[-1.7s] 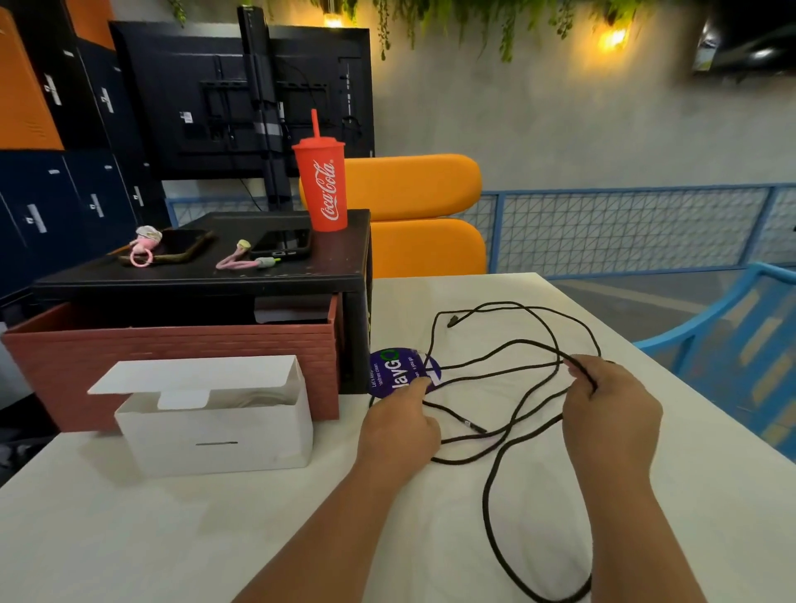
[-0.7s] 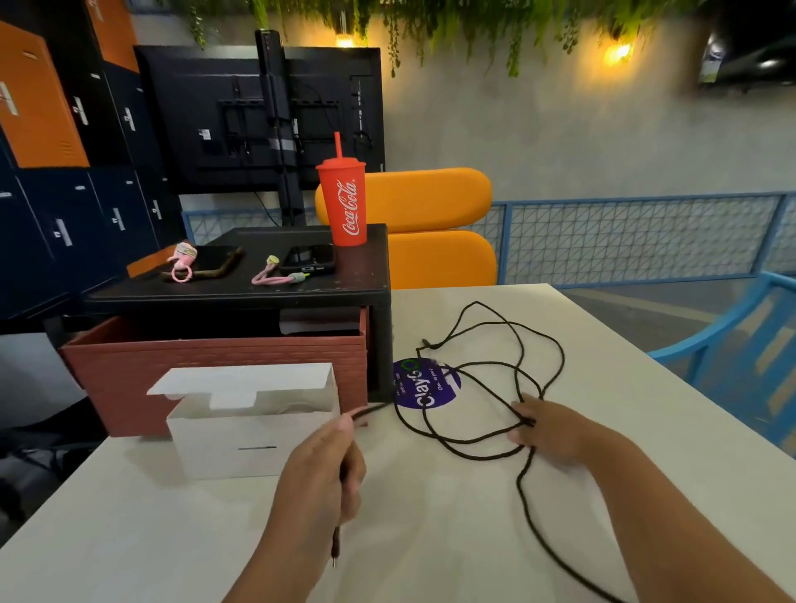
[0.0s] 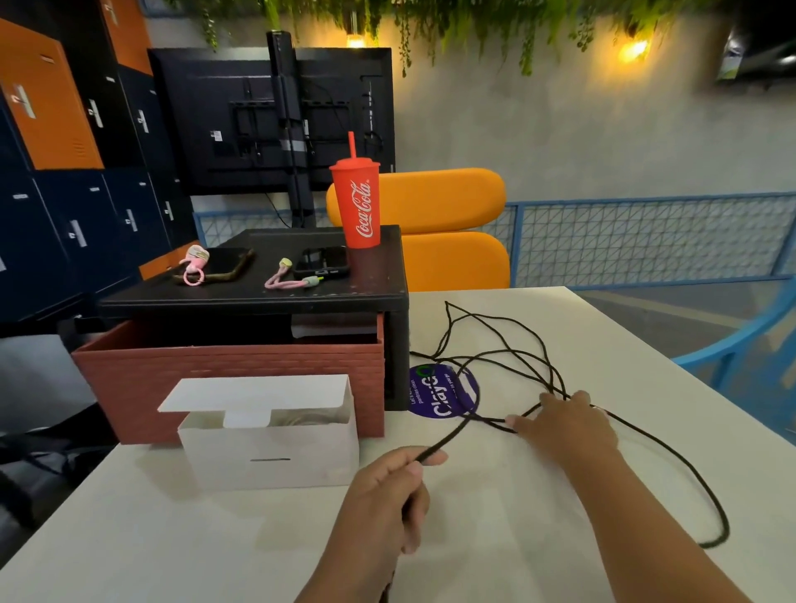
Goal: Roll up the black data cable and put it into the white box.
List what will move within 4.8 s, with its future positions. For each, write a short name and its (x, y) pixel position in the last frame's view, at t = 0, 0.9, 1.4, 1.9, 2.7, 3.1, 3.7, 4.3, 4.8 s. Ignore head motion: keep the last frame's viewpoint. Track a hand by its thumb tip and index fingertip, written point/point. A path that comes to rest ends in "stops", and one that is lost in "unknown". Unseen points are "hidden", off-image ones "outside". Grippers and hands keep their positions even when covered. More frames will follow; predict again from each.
black data cable: (516, 373) (491, 391) (508, 348) (473, 360) (535, 390) hidden hidden (472, 438) (410, 401)
left hand: (404, 465)/(447, 468) (414, 475)/(435, 495) unknown
right hand: (510, 410)/(540, 402) (542, 378)/(536, 367) (431, 341)/(445, 320) (480, 280)/(464, 286) (535, 426)/(565, 405) unknown

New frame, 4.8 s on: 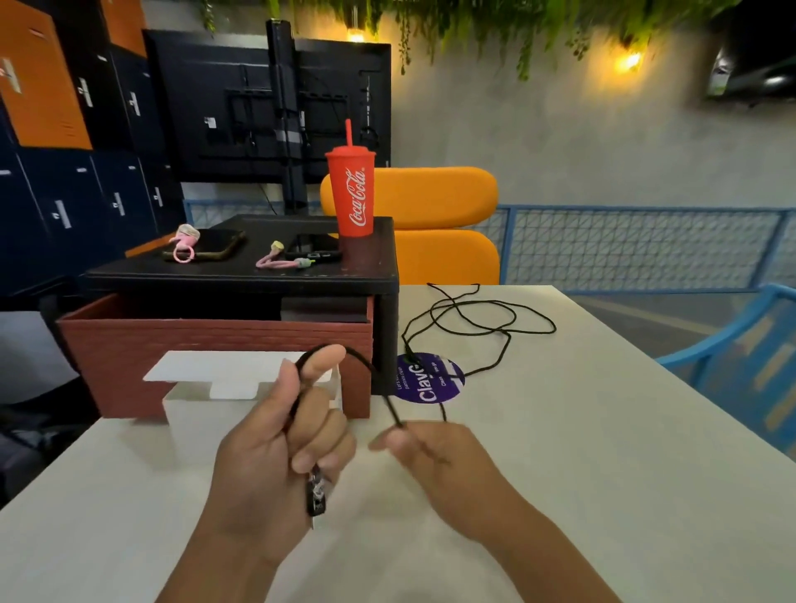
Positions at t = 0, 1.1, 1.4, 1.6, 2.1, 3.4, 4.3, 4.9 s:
black data cable: (398, 373) (406, 422) (411, 416) (410, 424) (409, 413) (384, 406) (393, 409) (363, 415)
left hand: (310, 357)/(363, 343) (411, 420)/(421, 470) (406, 400)/(401, 463) (403, 402)/(426, 448) (389, 394)/(414, 442) (336, 384)/(353, 440) (379, 396)/(400, 433) (328, 386)/(350, 338)
right hand: (376, 421)/(366, 458) (406, 407)/(394, 455) (410, 390)/(424, 450) (411, 398)/(409, 439) (429, 371)/(440, 432) (399, 407)/(400, 450) (412, 408)/(390, 431) (364, 483)/(385, 499)

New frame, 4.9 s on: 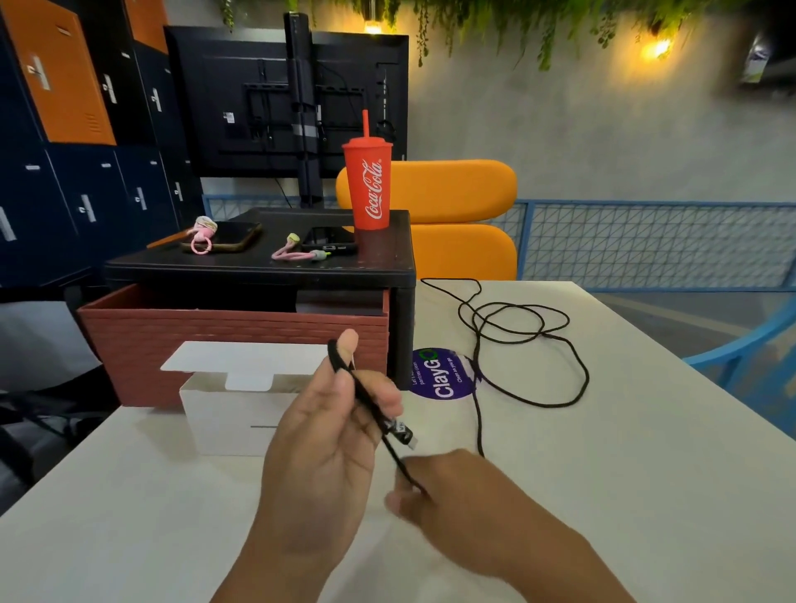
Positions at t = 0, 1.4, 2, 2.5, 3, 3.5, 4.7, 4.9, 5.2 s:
black data cable: (379, 410) (424, 404) (424, 404) (387, 431) (406, 408) (458, 428) (439, 427) (445, 414) (437, 420)
left hand: (344, 380)/(367, 331) (405, 409)/(410, 444) (358, 385)/(418, 368) (376, 386)/(391, 354) (414, 410)/(426, 422) (445, 418)/(435, 474) (421, 424)/(444, 463) (425, 410)/(445, 447) (419, 417)/(449, 449)
right hand: (379, 480)/(401, 497) (432, 409)/(408, 398) (473, 374)/(474, 424) (386, 522)/(428, 536) (404, 539)/(425, 556) (439, 428)/(430, 432) (434, 405)/(405, 350) (425, 405)/(409, 361) (427, 405)/(415, 404)

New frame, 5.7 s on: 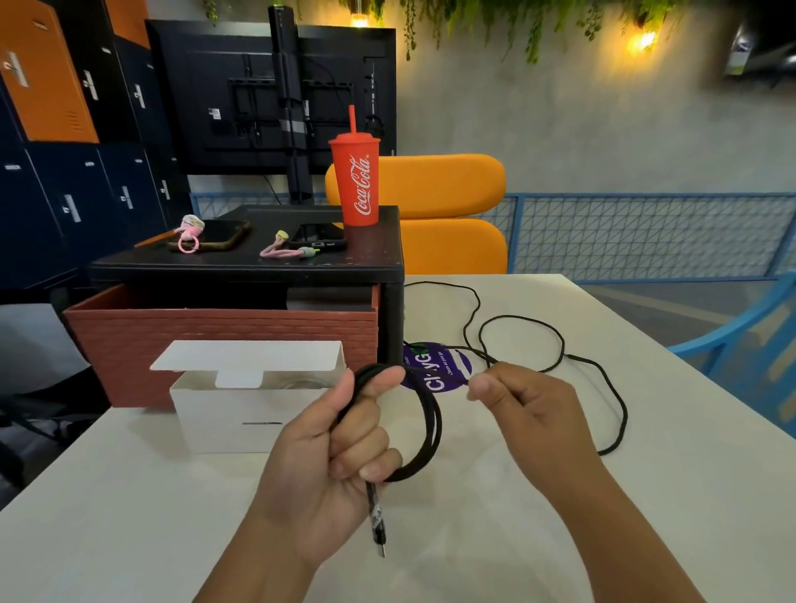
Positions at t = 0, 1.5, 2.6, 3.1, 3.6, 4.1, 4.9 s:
black data cable: (429, 404) (393, 416) (413, 405) (390, 407) (349, 377) (421, 410) (422, 433)
left hand: (355, 378)/(412, 373) (426, 420)/(410, 426) (406, 451)/(438, 435) (319, 355)/(304, 417) (260, 367)/(311, 373) (357, 409)/(338, 441) (389, 398)/(364, 435)
right hand: (470, 370)/(475, 403) (413, 461)/(411, 446) (436, 387)/(427, 426) (485, 426)/(475, 412) (646, 393)/(633, 378) (646, 323)/(634, 312) (590, 525)/(595, 520)

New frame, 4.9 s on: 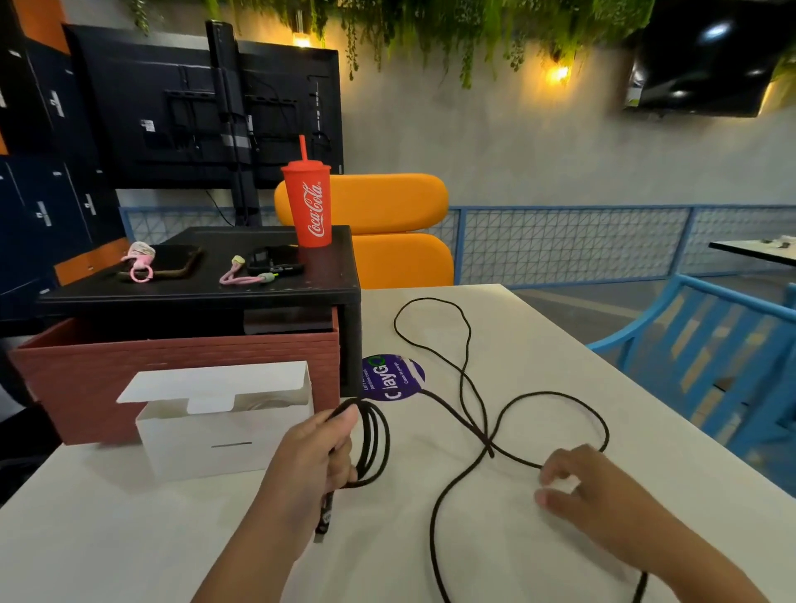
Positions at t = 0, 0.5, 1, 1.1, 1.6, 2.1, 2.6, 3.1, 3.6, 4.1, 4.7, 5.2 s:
black data cable: (386, 438) (470, 431) (436, 419) (411, 447) (389, 424) (381, 426) (371, 423) (356, 416) (343, 418) (389, 450) (386, 456) (379, 451)
left hand: (354, 410)/(335, 444) (333, 401)/(340, 413) (387, 428)/(383, 460) (412, 452)/(398, 485) (360, 406)/(371, 426) (337, 400)/(323, 436) (315, 390)/(313, 432) (263, 394)/(291, 375) (357, 402)/(390, 403) (379, 409)/(404, 477) (348, 404)/(331, 464) (360, 417)/(381, 429)
right hand: (526, 500)/(530, 495) (520, 521)/(530, 532) (497, 303)/(493, 304) (450, 308)/(448, 307) (453, 436)/(465, 442) (546, 317)/(523, 311) (426, 357)/(421, 329) (342, 418)/(342, 426) (364, 483)/(358, 486) (384, 418)/(392, 417) (372, 392)/(359, 426) (386, 389)/(363, 400)

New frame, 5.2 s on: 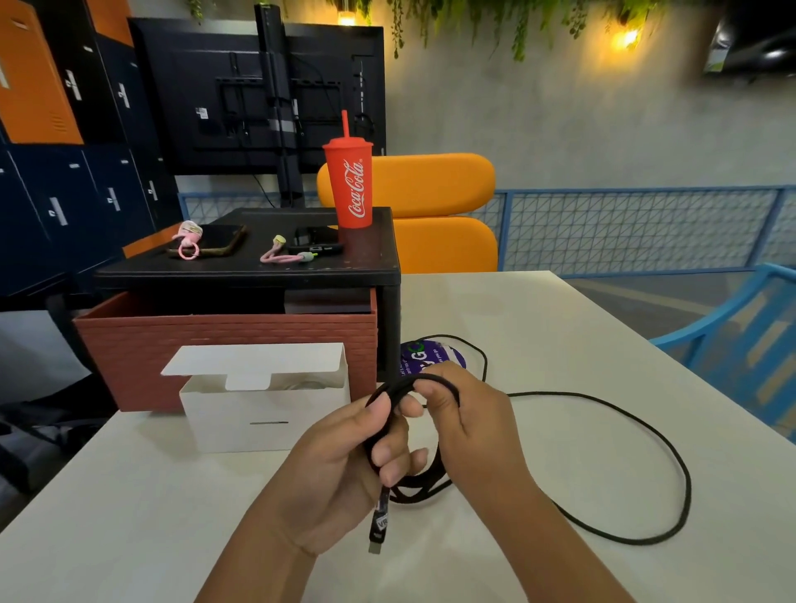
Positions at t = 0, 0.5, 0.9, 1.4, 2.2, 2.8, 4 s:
black data cable: (417, 441) (405, 415) (390, 406) (383, 414) (406, 410) (405, 419) (423, 416)
left hand: (397, 404)/(420, 418) (344, 364)/(360, 399) (309, 355)/(344, 333) (389, 402)/(406, 426) (364, 366)/(377, 408) (362, 378)/(381, 412) (394, 392)/(402, 428)
right hand: (426, 376)/(400, 386) (444, 363)/(446, 391) (389, 431)/(390, 464) (402, 496)/(420, 509) (462, 396)/(474, 381) (536, 487)/(553, 472) (536, 282)/(537, 304)

